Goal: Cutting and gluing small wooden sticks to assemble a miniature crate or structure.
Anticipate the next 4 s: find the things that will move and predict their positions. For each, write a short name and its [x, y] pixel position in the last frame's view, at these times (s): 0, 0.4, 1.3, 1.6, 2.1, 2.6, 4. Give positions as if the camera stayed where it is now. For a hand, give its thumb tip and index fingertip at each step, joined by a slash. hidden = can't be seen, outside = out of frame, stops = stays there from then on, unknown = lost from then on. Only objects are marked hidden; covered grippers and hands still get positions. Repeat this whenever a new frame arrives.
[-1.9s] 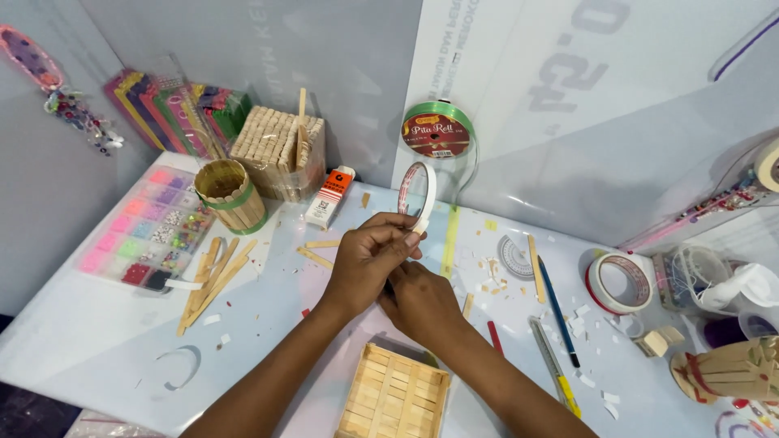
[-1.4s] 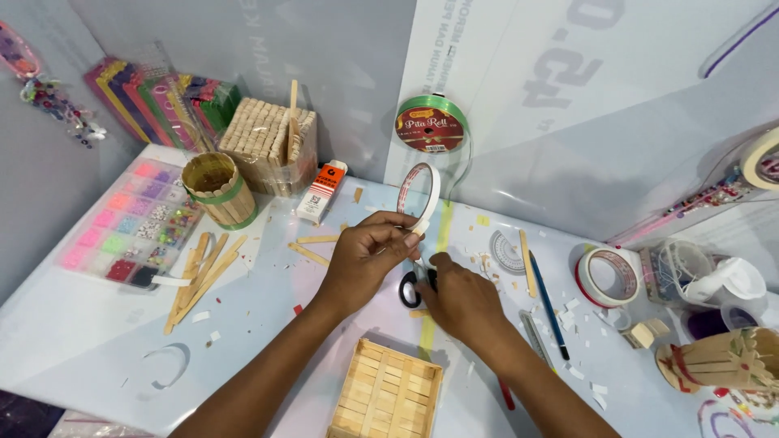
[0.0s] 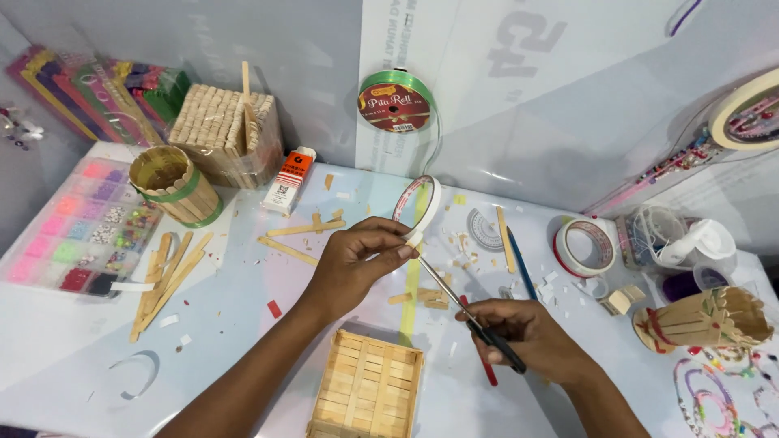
thin roll of white double-sided tape: [416, 211] [427, 221] [432, 227] [432, 226] [431, 226] [430, 225] [401, 252]
black-handled scissors: [470, 316] [469, 307] [458, 300] [458, 299] [458, 298] [457, 299] [496, 298]
left hand: [408, 252]/[417, 250] [418, 269]/[425, 269] [423, 276]/[427, 273] [423, 275]/[428, 274] [424, 274]/[426, 272] [421, 273]/[426, 272] [388, 281]/[376, 295]
right hand: [478, 352]/[459, 320] [474, 342]/[451, 308] [464, 333]/[444, 294] [462, 332]/[442, 292] [461, 331]/[442, 291] [457, 331]/[443, 291] [492, 325]/[501, 299]

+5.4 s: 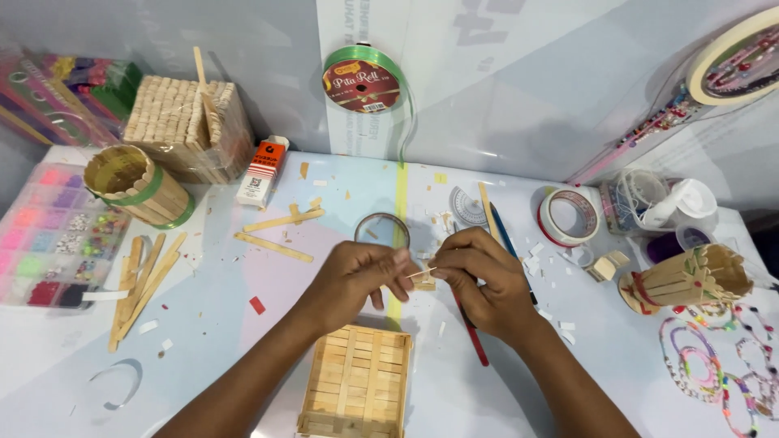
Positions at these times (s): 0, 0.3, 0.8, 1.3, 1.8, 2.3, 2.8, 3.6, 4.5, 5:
thin roll of white double-sided tape: [382, 236] [382, 236] [382, 236] [382, 236] [382, 236] [382, 236] [382, 236] [382, 236] [383, 240] [411, 242]
short wooden stick piece with white tape: [416, 274] [416, 258] [420, 269] [390, 284] [382, 290] hidden hidden [384, 297] stops
left hand: [404, 254]/[414, 279] [406, 265]/[412, 273] [408, 272]/[417, 280] [373, 289]/[376, 286] [359, 289]/[366, 291] [364, 292]/[366, 293] [365, 293]/[368, 295] [358, 273]/[361, 269] [366, 265]/[374, 264] [388, 250]/[399, 252]
right hand: [438, 259]/[431, 267] [456, 246]/[447, 247] [430, 258]/[420, 268] [424, 289]/[416, 293] [412, 298]/[409, 297] [366, 325]/[360, 324] [334, 378]/[329, 374] [398, 295]/[396, 296] [425, 259]/[420, 255] [430, 266]/[424, 266]

